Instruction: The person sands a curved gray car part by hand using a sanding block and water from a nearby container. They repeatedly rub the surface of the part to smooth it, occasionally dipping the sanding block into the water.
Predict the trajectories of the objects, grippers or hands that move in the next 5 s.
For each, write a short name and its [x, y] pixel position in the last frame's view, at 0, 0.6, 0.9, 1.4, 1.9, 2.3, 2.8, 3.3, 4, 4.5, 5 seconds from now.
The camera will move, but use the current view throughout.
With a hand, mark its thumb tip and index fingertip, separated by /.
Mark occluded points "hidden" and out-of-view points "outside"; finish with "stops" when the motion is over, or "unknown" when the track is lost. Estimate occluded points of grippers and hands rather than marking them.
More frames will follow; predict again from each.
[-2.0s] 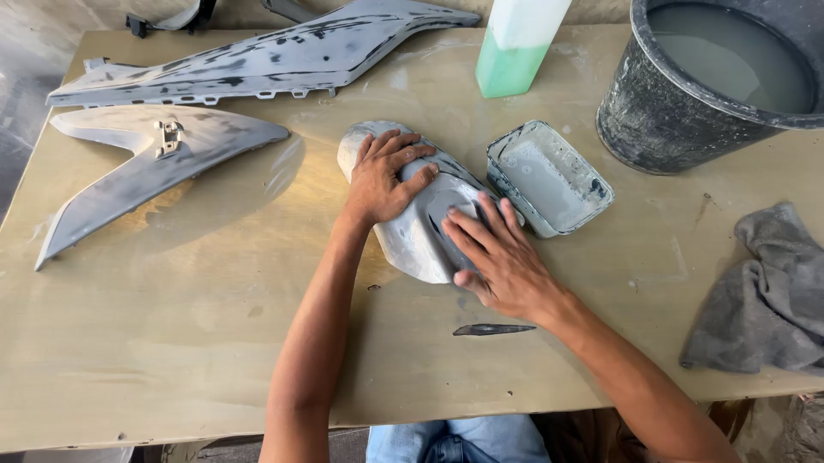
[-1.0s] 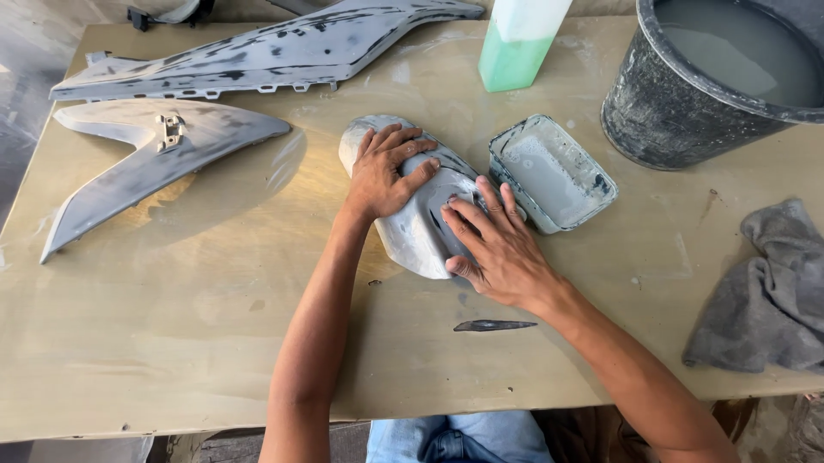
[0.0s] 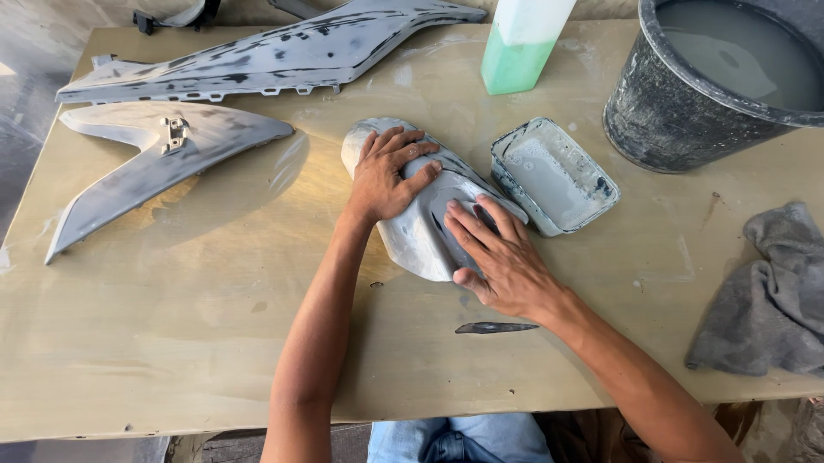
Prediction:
small gray sandpaper piece: [466, 219] [477, 232] hidden hidden hidden hidden hidden hidden hidden [450, 221] hidden
right hand: [452, 282]/[444, 216] [468, 311]/[455, 240] [451, 281]/[441, 215] [447, 275]/[443, 210] [447, 277]/[447, 211] [457, 287]/[450, 221] [449, 279]/[446, 214] [447, 278]/[442, 211] [447, 304]/[446, 235] [467, 237]/[445, 236] [465, 209]/[441, 215]

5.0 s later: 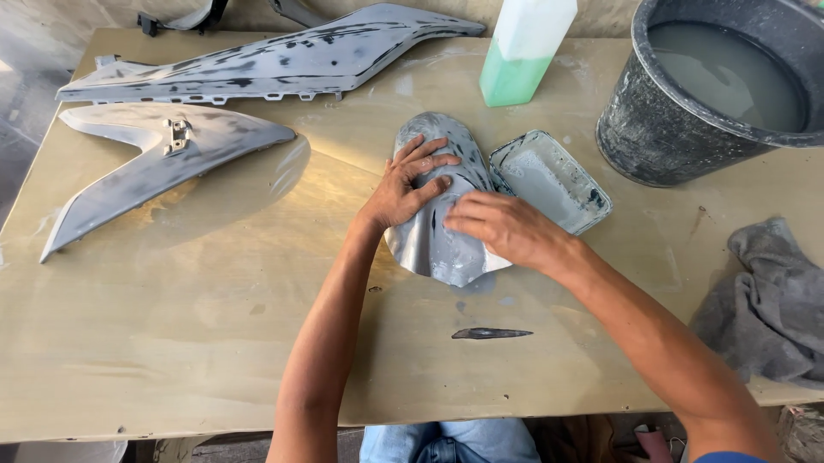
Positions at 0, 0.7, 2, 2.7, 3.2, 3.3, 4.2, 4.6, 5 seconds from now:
left hand: [450, 183]/[457, 161] [449, 183]/[454, 159] [435, 167]/[448, 150] [442, 170]/[445, 149] stops
right hand: [470, 216]/[446, 222] [472, 251]/[451, 251] [448, 241]/[457, 205] [441, 262]/[461, 210] [441, 262]/[465, 210] [446, 273]/[469, 219] [448, 268]/[470, 216] [437, 249]/[463, 198] [446, 266]/[463, 211]

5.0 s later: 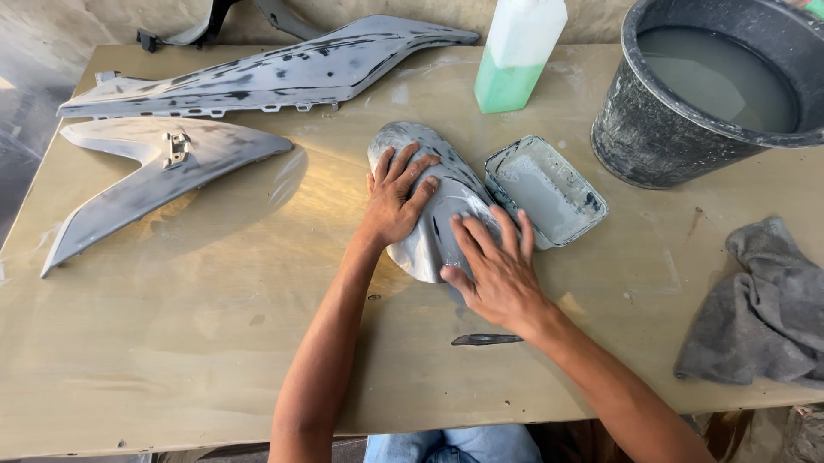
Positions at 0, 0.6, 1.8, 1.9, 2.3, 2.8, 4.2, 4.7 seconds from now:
small gray sandpaper piece: hidden hidden [466, 245] [467, 247] [465, 243] hidden [458, 221] [454, 218]
right hand: [439, 273]/[456, 218] [433, 272]/[447, 216] [448, 312]/[457, 248] [451, 312]/[458, 250] [449, 311]/[455, 248] [450, 318]/[453, 255] [440, 281]/[450, 228] [437, 275]/[447, 223]

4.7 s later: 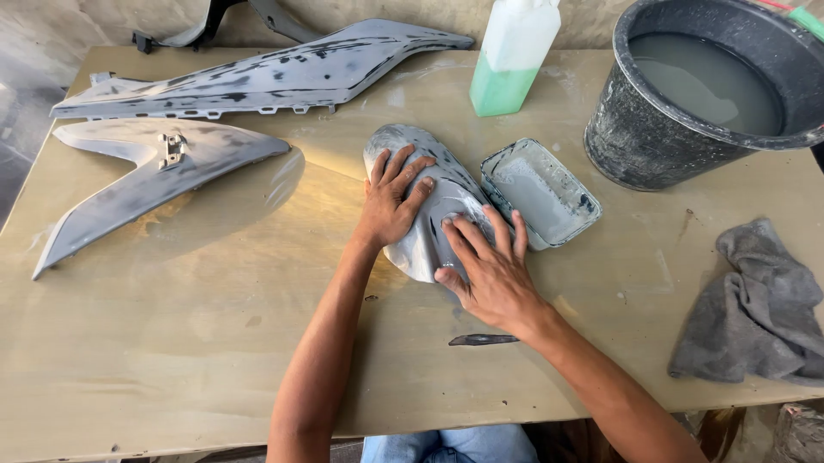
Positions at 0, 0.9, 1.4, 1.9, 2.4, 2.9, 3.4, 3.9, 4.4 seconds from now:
small gray sandpaper piece: [452, 219] hidden hidden hidden [465, 231] [469, 235] [473, 240] stops
right hand: [435, 275]/[444, 224] [442, 287]/[455, 232] [442, 292]/[453, 237] [443, 295]/[454, 240] [443, 289]/[453, 236] [446, 285]/[454, 234] [450, 297]/[460, 244] stops

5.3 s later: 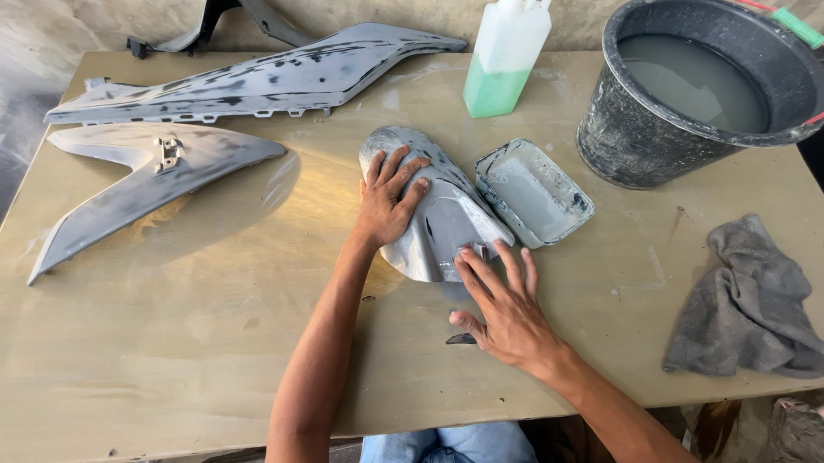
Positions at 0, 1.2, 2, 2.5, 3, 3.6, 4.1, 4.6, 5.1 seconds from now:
small gray sandpaper piece: [471, 251] hidden [455, 223] hidden hidden hidden hidden hidden hidden
right hand: [448, 319]/[457, 261] [433, 298]/[434, 233] [449, 252]/[440, 224] [453, 247]/[444, 228] [440, 269]/[450, 224] stops

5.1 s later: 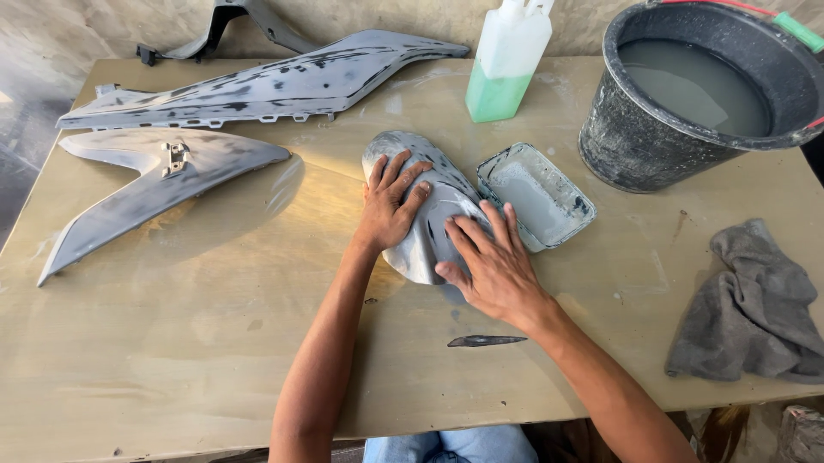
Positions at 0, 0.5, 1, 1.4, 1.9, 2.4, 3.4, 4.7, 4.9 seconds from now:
right hand: [436, 268]/[448, 224] [438, 266]/[451, 219] [439, 269]/[450, 222] [441, 282]/[453, 232] [442, 280]/[455, 231] [438, 274]/[450, 225] [436, 261]/[447, 216] [443, 282]/[453, 234] [429, 248]/[441, 207]

